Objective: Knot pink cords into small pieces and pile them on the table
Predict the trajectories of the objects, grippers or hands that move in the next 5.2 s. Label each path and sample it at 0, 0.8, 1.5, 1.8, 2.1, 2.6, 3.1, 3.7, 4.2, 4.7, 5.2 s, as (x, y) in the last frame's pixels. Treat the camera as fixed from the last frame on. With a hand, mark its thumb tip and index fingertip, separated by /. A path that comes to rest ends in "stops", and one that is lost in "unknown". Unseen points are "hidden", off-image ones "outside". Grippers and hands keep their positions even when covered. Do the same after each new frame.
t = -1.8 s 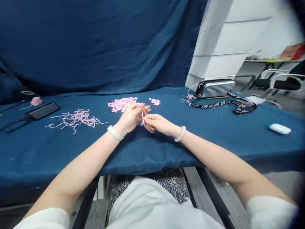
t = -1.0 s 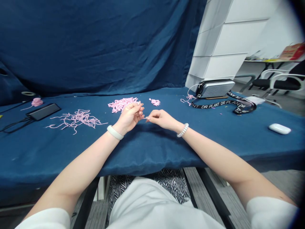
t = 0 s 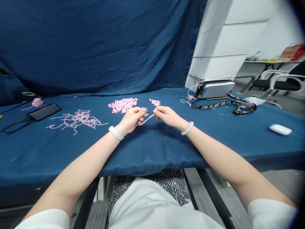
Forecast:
left hand: (149, 110)/(145, 113) (153, 117)/(149, 121) (154, 118)/(150, 120) (154, 117)/(150, 120) (155, 119)/(151, 124) (155, 121)/(152, 125) (155, 121)/(153, 125) (155, 119)/(152, 124) (154, 118)/(152, 122) (154, 116)/(152, 121) (152, 115)/(152, 119)

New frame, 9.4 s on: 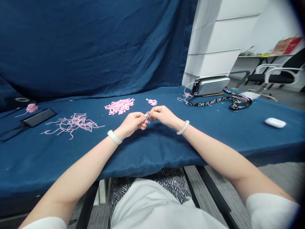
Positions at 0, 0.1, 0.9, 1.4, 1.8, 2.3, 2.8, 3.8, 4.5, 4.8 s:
left hand: (150, 116)/(146, 120) (150, 116)/(147, 122) (149, 114)/(147, 120) (149, 115)/(148, 120) (151, 120)/(149, 123) (149, 118)/(146, 119) (147, 116)/(148, 120) (145, 112)/(144, 113) (148, 118)/(146, 119) (150, 125)/(148, 125)
right hand: (148, 113)/(150, 118) (148, 114)/(150, 119) (146, 116)/(141, 113) (146, 114)/(147, 117) (147, 113)/(150, 119) (151, 107)/(152, 112) (152, 106)/(154, 112) (146, 112)/(148, 116) (146, 113)/(147, 117) (144, 121)/(147, 122)

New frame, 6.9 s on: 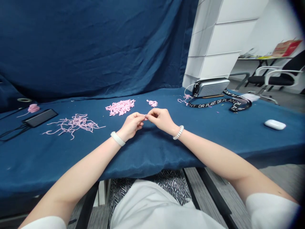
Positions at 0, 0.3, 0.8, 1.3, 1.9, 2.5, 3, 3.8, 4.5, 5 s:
left hand: (147, 117)/(143, 119) (146, 115)/(141, 118) (147, 115)/(142, 118) (148, 117)/(144, 119) (147, 114)/(144, 117) (145, 112)/(143, 115) (144, 111)/(141, 114) (148, 116)/(144, 118) (150, 119)/(147, 121) (146, 116)/(143, 115)
right hand: (148, 116)/(148, 119) (146, 119)/(145, 122) (147, 117)/(145, 118) (149, 115)/(148, 119) (150, 114)/(148, 117) (149, 115)/(146, 117) (146, 119)/(143, 117) (148, 118)/(147, 118) (150, 120)/(149, 119) (152, 122)/(150, 123)

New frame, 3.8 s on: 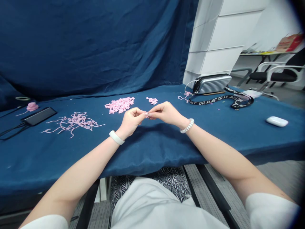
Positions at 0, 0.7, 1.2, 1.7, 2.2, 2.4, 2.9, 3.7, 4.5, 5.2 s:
pink cord: (147, 115) (148, 117) (145, 116) (145, 118) (148, 111) (149, 111) (150, 111) (147, 112) (147, 112) (147, 106)
left hand: (148, 114)/(144, 116) (149, 117)/(147, 119) (145, 114)/(142, 113) (146, 113)/(144, 114) (146, 111)/(147, 111) (148, 111)/(147, 110) (149, 113)/(148, 111) (146, 110)/(145, 113) (147, 111)/(144, 109) (141, 107)/(142, 111)
right hand: (148, 116)/(147, 116) (149, 118)/(148, 117) (151, 120)/(150, 120) (151, 122)/(150, 125) (151, 111)/(148, 113) (150, 110)/(146, 111) (149, 110)/(146, 110) (147, 113)/(150, 116) (148, 109)/(151, 112) (155, 100)/(158, 105)

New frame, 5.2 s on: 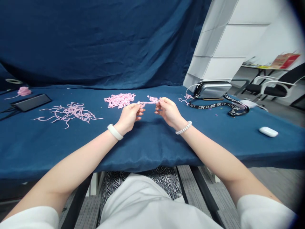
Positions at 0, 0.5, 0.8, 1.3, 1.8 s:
pink cord: (149, 103) (150, 102) (154, 103) (148, 125) (154, 124)
left hand: (143, 103)/(144, 108) (141, 102)/(140, 108) (145, 104)/(144, 110) (148, 111)/(143, 119) (148, 106)/(142, 114)
right hand: (158, 98)/(160, 103) (165, 95)/(165, 99) (167, 95)/(166, 100) (144, 112)/(144, 115) (145, 114)/(146, 117)

